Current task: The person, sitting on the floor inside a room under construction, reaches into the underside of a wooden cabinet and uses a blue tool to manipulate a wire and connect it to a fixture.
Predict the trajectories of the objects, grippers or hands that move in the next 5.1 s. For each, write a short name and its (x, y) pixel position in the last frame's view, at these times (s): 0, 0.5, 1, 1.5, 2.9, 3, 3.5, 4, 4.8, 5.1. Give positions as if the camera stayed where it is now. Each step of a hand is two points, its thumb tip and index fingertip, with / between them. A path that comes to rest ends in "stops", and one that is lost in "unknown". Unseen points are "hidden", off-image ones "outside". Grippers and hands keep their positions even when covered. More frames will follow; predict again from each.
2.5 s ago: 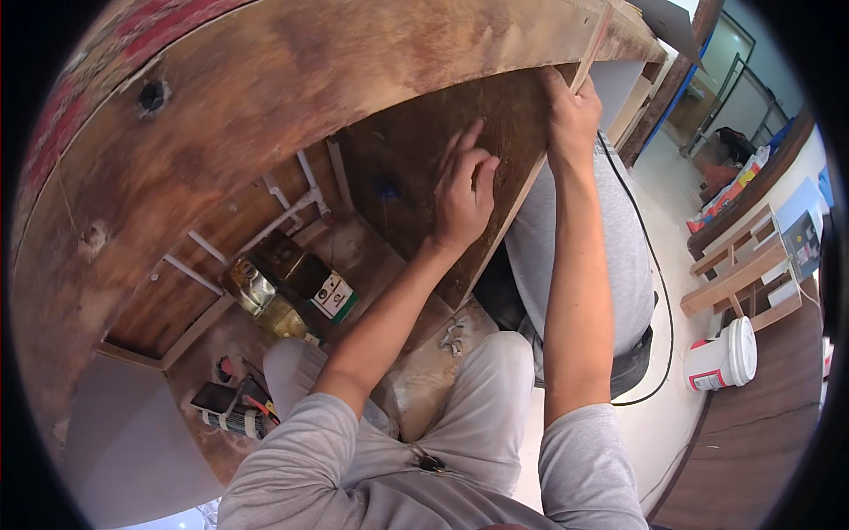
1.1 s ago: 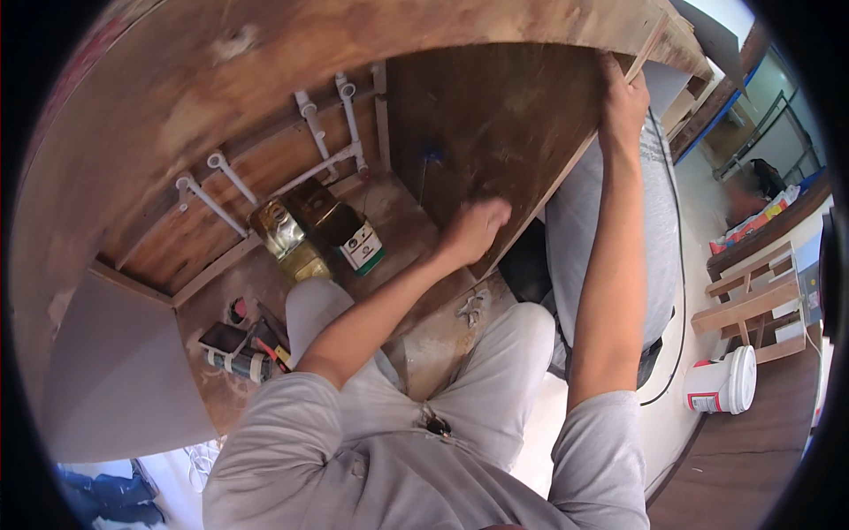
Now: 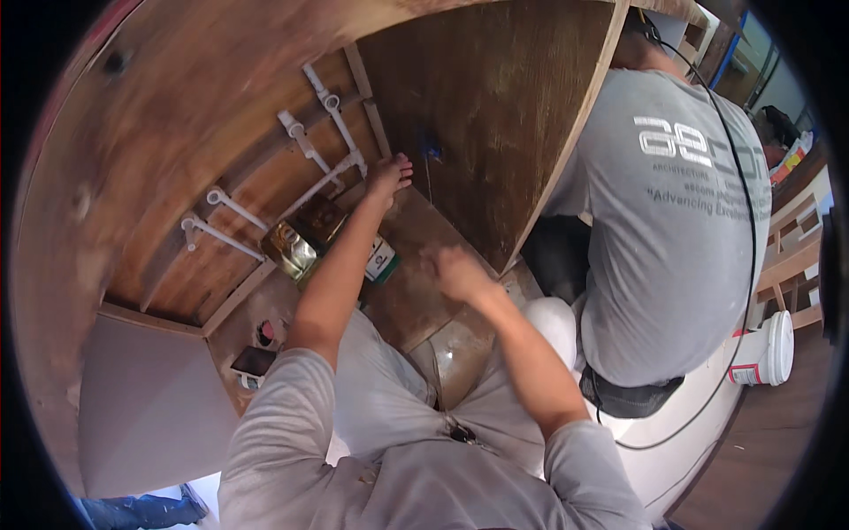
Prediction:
blue electrical wire: (430, 152) (418, 150) (414, 172) (407, 176) (400, 188) (402, 188) (404, 186) (408, 188) (414, 197) (409, 181)
left hand: (403, 149)/(407, 154) (398, 149)/(395, 157) (405, 203)/(395, 200) (404, 217)/(401, 217) (394, 213)/(405, 214) (395, 210)/(404, 211) (393, 202)/(400, 202) (411, 215)/(410, 224) (416, 221)/(421, 227) (416, 214)/(419, 220)
right hand: (430, 263)/(430, 252) (424, 284)/(433, 278) (442, 268)/(449, 263) (428, 216)/(439, 195) (409, 250)/(397, 224) (413, 242)/(399, 218) (416, 179)/(405, 188) (415, 177)/(409, 180) (417, 181)/(413, 183) (413, 186)/(413, 188)

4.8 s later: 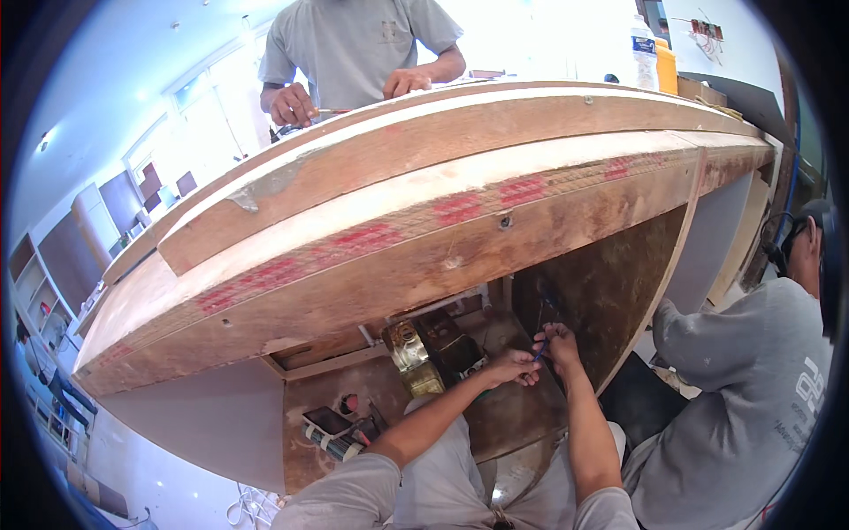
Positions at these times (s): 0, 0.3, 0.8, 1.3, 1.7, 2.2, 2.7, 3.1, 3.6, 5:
blue electrical wire: (543, 338) (542, 322) (542, 321) (539, 330) (544, 325) (570, 315) (551, 319) (563, 324) (571, 335) (560, 335)
left hand: (539, 361)/(541, 368) (540, 354)/(541, 360) (532, 357)/(529, 364) (531, 357)/(530, 362) (544, 352)/(539, 350) (485, 314)/(478, 315) (340, 376)/(333, 374) (441, 334)/(437, 328) (455, 366)/(457, 361) (459, 379)/(455, 365)
right hand: (548, 324)/(544, 325) (543, 328)/(543, 330) (537, 342)/(537, 340) (534, 348)/(537, 343) (539, 338)/(539, 334) (567, 329)/(566, 330) (547, 337)/(547, 338) (560, 352)/(560, 350) (567, 361)/(572, 364) (555, 358)/(567, 364)

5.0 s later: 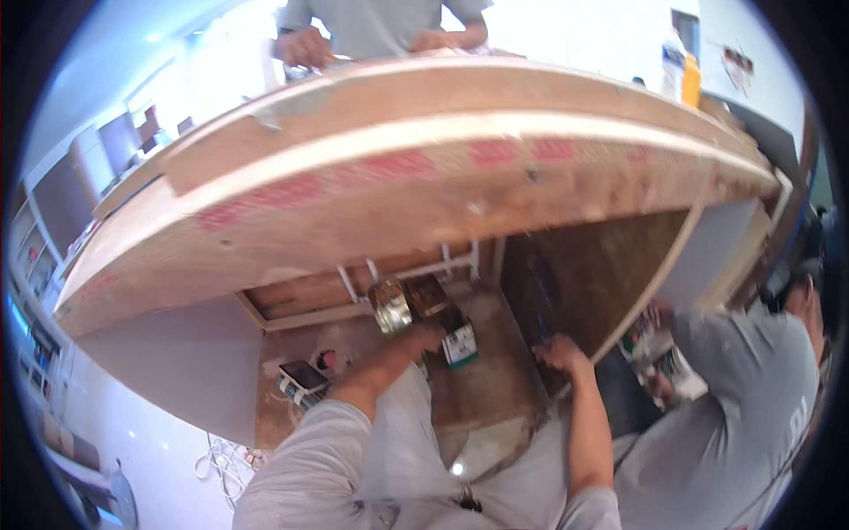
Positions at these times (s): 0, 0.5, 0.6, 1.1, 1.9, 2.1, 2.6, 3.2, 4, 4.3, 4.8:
blue electrical wire: (543, 325) (542, 326) (543, 325) (541, 320) (535, 311) (551, 312) (541, 304) (545, 315) (521, 302) (521, 302) (518, 291)
left hand: (435, 351)/(434, 336) (440, 346)/(442, 337) (446, 347)/(447, 338) (447, 338)/(449, 335) (445, 341)/(447, 336) (463, 337)/(464, 334) (435, 349)/(433, 337) (435, 347)/(432, 336) (441, 349)/(438, 339) (436, 350)/(432, 340) (444, 343)/(432, 337)
right hand: (533, 346)/(544, 354) (541, 344)/(550, 356) (544, 345)/(552, 358) (541, 338)/(546, 352) (541, 325)/(549, 330) (559, 325)/(561, 315) (544, 326)/(548, 328) (536, 326)/(535, 329) (538, 336)/(536, 332) (532, 340)/(529, 334) (503, 325)/(509, 312)

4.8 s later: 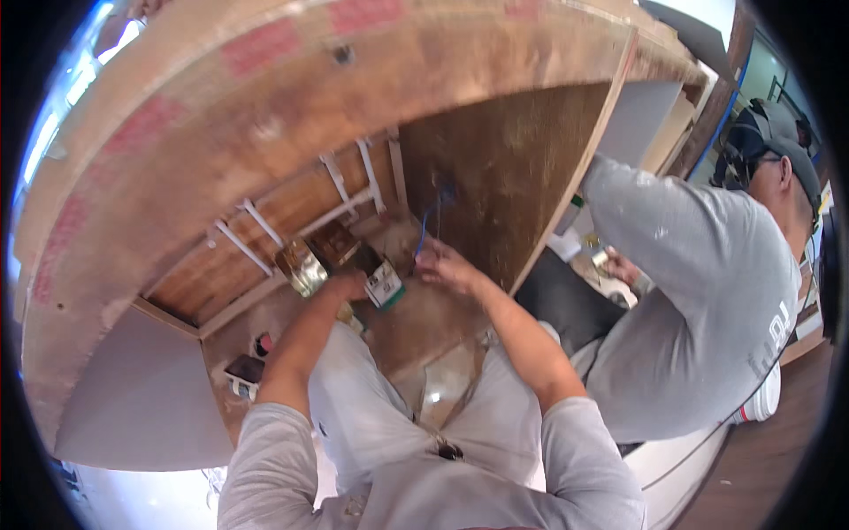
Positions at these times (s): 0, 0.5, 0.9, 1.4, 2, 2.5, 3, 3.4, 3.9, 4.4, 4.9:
blue electrical wire: (426, 223) (445, 240) (449, 236) (450, 234) (446, 241) (443, 242) (443, 236) (447, 234) (451, 240) (445, 236) (445, 234)
right hand: (421, 260)/(426, 244) (444, 260)/(444, 267) (450, 263)/(451, 259) (449, 259)/(454, 264) (444, 269)/(451, 271) (444, 272)/(449, 272) (442, 262)/(445, 263) (447, 254)/(451, 259) (450, 266)/(452, 268) (442, 267)/(447, 266) (443, 267)/(446, 259)

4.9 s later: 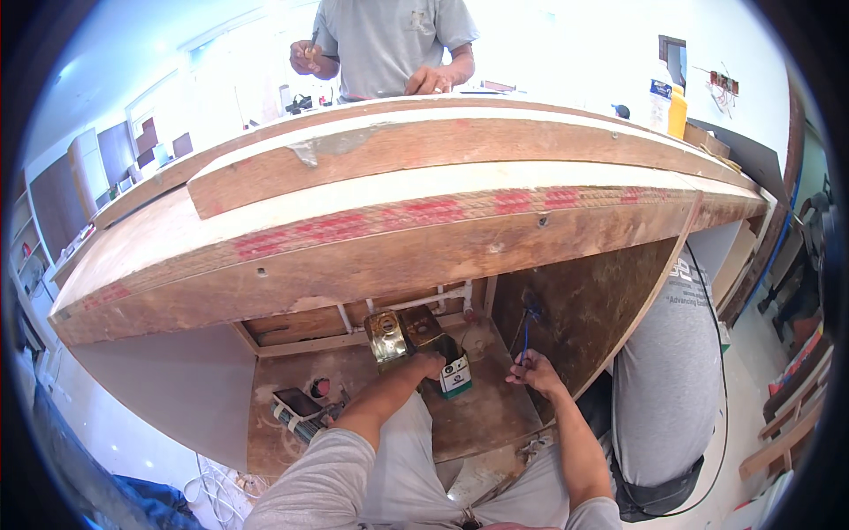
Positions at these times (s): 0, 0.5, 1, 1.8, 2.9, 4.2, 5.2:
blue electrical wire: (527, 337) (526, 335) (526, 333) (521, 336) (526, 342) hidden (509, 332)
left hand: (438, 375)/(434, 369) (439, 374)/(434, 368) (439, 375)/(434, 370) (438, 380)/(437, 371) (431, 379)/(428, 371) (432, 365)/(430, 361) (510, 308)/(519, 305)
right hand: (513, 366)/(517, 359) (513, 364)/(516, 360) (513, 359)/(516, 359) (509, 361)/(512, 361) (512, 366)/(512, 367) (518, 375)/(521, 377) (518, 365)/(519, 366)

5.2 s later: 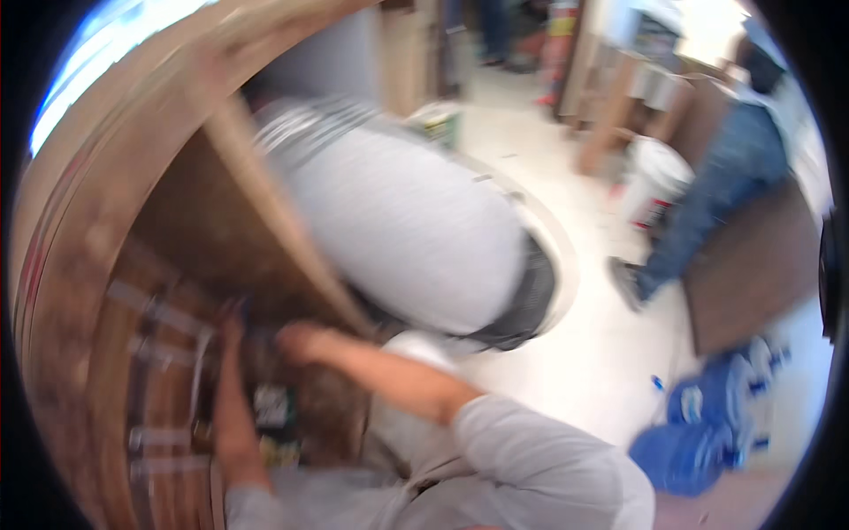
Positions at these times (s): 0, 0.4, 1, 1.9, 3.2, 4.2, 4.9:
blue electrical wire: (257, 331) (245, 344) (228, 367) (246, 308) (244, 313) (243, 319) (255, 326)
left hand: (241, 306)/(243, 294) (217, 343)/(218, 346) (204, 371)/(204, 370) (228, 356)/(235, 358) (251, 312)/(256, 322) (246, 324)/(251, 341) (259, 340)/(250, 335)
right hand: (289, 354)/(291, 350) (277, 365)/(273, 354) (256, 393)/(250, 385) (319, 346)/(320, 338) (293, 386)/(287, 376) (274, 355)/(269, 348) (252, 306)/(247, 316)

